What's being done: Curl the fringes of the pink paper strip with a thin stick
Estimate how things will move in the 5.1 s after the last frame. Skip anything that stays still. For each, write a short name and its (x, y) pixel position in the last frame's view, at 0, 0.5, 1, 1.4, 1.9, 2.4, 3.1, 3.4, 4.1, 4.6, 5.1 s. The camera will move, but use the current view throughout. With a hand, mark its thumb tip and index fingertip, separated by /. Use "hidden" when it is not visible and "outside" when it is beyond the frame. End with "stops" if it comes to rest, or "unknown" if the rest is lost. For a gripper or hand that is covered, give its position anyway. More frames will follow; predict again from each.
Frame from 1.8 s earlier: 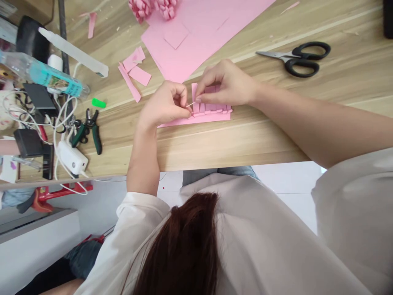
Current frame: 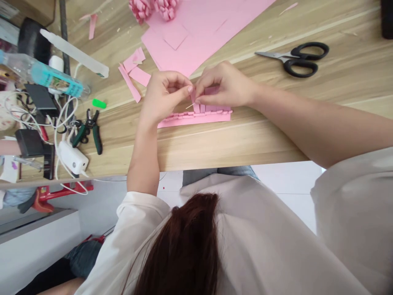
thin wooden stick: (192, 104) (196, 92) (197, 93) (196, 91) (197, 91) (197, 91) (195, 96) (194, 97) (195, 93) (194, 98) (195, 98)
left hand: (203, 89)/(193, 90) (203, 101)/(194, 95) (201, 96)/(194, 95) (198, 93)/(195, 93) (194, 93)/(194, 98) (193, 91)/(193, 97) (199, 96)/(188, 92) (199, 98)/(185, 95) unknown
right hand: (196, 104)/(198, 106) (196, 97)/(199, 98) (195, 99)/(198, 100) (195, 97)/(199, 98) (199, 95)/(202, 98) (198, 94)/(202, 97) (197, 100)/(199, 101) (196, 102)/(199, 102) (196, 95)/(201, 98) (197, 99)/(200, 102) (196, 107)/(199, 103)

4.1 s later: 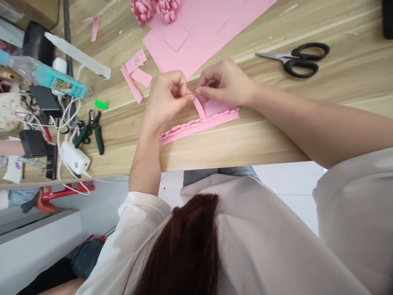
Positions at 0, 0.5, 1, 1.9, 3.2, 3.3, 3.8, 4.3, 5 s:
pink fringed paper strip: (200, 124) (197, 123) (196, 121) (199, 120) (197, 116) (199, 116) (199, 117) (198, 116) (197, 113)
right hand: (197, 96)/(201, 99) (197, 100)/(201, 102) (196, 108)/(199, 103) (195, 102)/(201, 103) (197, 102)/(202, 102) (197, 100)/(203, 101) (199, 98)/(204, 101) (198, 100)/(202, 103) (198, 103)/(202, 104)

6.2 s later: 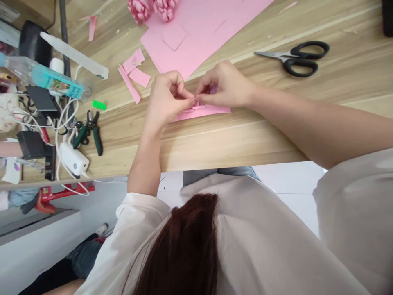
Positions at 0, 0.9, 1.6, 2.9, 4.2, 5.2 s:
pink fringed paper strip: (194, 111) (193, 112) (192, 112) (191, 115) (190, 121) (192, 119)
thin wooden stick: (196, 98) hidden hidden (199, 95) (194, 89) (198, 89)
left hand: (199, 102)/(180, 95) (201, 103)/(180, 95) (200, 105)/(180, 95) (198, 114)/(181, 99) (196, 104)/(197, 95) (204, 93)/(197, 90)
right hand: (196, 103)/(198, 104) (195, 104)/(201, 106) (195, 106)/(200, 106) (206, 95)/(211, 94) (206, 91)/(209, 90) (202, 93)/(206, 94)

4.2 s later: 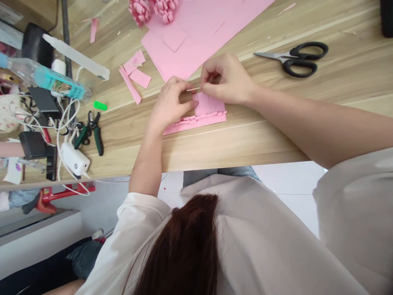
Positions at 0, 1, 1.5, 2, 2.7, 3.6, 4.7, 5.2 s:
left hand: (196, 104)/(197, 96) (204, 93)/(197, 91) (204, 90)/(198, 94) (203, 95)/(196, 94) (192, 99)/(196, 99) (191, 97)/(189, 89) (193, 97)/(190, 94) (192, 98)/(188, 94)
right hand: (206, 91)/(209, 90) (202, 93)/(207, 94) (201, 95)/(205, 96) (201, 96)/(205, 98) (203, 96)/(205, 99) (197, 97)/(200, 100) (199, 91)/(199, 98) (198, 94)/(198, 99)

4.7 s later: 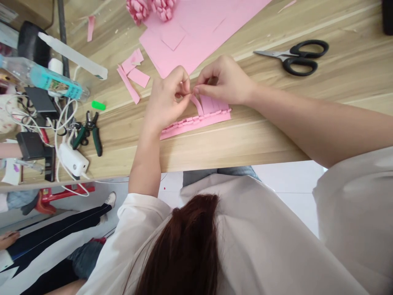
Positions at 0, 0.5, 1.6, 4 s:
pink fringed paper strip: (194, 121) (193, 122) (192, 115) (191, 109)
left hand: (192, 96)/(189, 93) (191, 97)/(187, 93) (192, 96)/(183, 97) (199, 94)/(182, 89)
right hand: (198, 90)/(198, 97) (197, 93)/(197, 98) (197, 100)/(197, 101) (202, 93)/(198, 98)

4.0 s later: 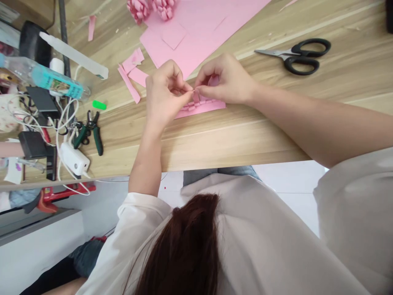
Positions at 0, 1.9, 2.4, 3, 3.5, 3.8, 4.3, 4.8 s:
pink fringed paper strip: (191, 109) (192, 107) (192, 106) (192, 105) (192, 105) (191, 105) (190, 100) (192, 105)
thin wooden stick: (195, 89) (196, 90) (197, 91) (196, 92) (198, 88) (199, 85) (200, 81) (196, 77)
right hand: (202, 93)/(198, 97) (196, 94)/(198, 99) (197, 95)/(198, 99) (198, 95)/(198, 100) (197, 96)/(198, 100) (198, 96)/(199, 100) (200, 81)/(208, 82) (204, 77)/(208, 79)

